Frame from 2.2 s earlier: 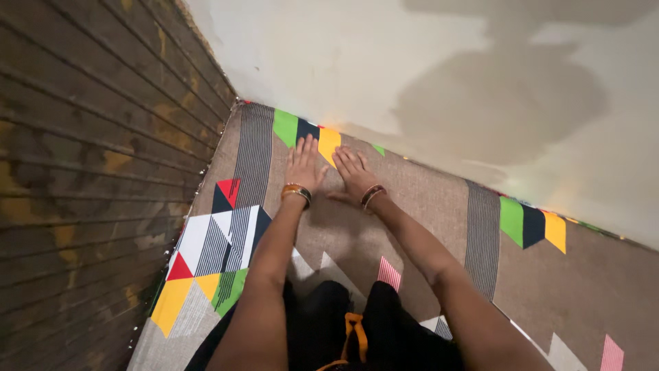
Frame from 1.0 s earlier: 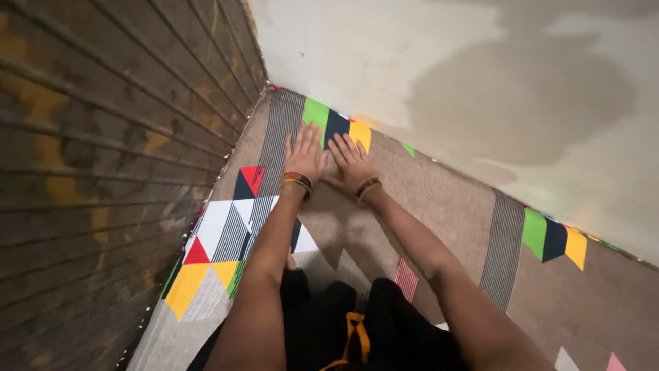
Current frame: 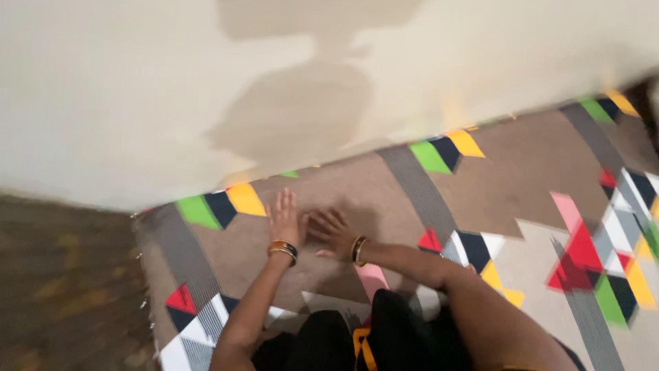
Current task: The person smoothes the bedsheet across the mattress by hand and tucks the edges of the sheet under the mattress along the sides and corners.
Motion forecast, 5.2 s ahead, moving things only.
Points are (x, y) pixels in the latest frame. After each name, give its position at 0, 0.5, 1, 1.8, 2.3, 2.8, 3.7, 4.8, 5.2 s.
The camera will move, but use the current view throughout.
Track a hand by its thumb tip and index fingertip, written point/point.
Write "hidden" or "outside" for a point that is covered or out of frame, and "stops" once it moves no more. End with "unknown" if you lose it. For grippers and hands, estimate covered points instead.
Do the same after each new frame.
left hand: (306, 216)/(289, 192) (386, 219)/(383, 192) (392, 193)/(393, 164) (435, 228)/(432, 196) (446, 188)/(440, 151) (440, 208)/(446, 178) (469, 170)/(475, 147) (506, 177)/(506, 138) (507, 178)/(510, 137)
right hand: (316, 255)/(308, 227) (384, 229)/(385, 201) (392, 183)/(397, 157) (437, 217)/(440, 190) (445, 169)/(452, 142) (462, 227)/(459, 199) (471, 161)/(473, 131) (521, 155)/(524, 130) (516, 148)/(521, 122)

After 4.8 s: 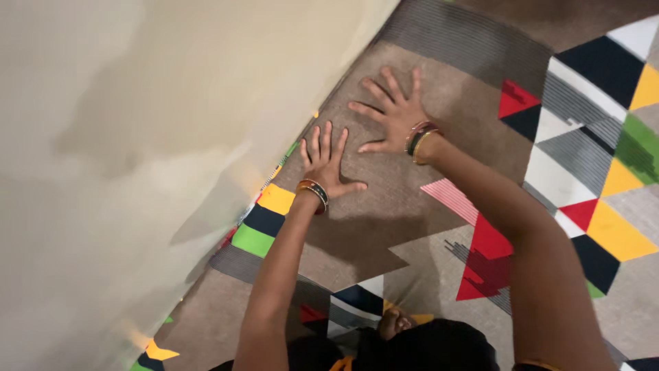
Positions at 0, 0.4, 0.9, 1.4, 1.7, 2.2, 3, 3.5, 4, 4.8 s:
left hand: (363, 191)/(343, 131) (357, 203)/(344, 130) (345, 186)/(345, 130) (336, 169)/(340, 135) (342, 205)/(338, 142) (344, 207)/(336, 141) (340, 206)/(342, 132) (343, 193)/(346, 129) (370, 176)/(345, 130) (621, 88)/(652, 27)
right hand: (364, 155)/(356, 107) (352, 151)/(345, 100) (357, 138)/(343, 96) (431, 138)/(474, 141) (391, 83)/(428, 65) (484, 38)/(541, 21) outside outside outside outside

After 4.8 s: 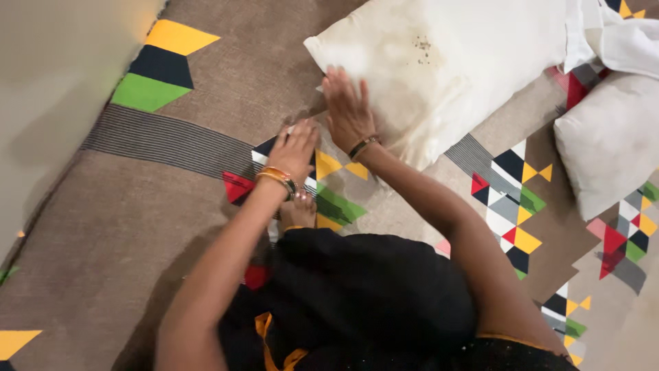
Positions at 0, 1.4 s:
white pillow with a stain: (438, 67) (503, 53)
left hand: (311, 165)/(312, 124) (318, 133)/(307, 87)
right hand: (328, 118)/(330, 79) (377, 47)/(401, 37)

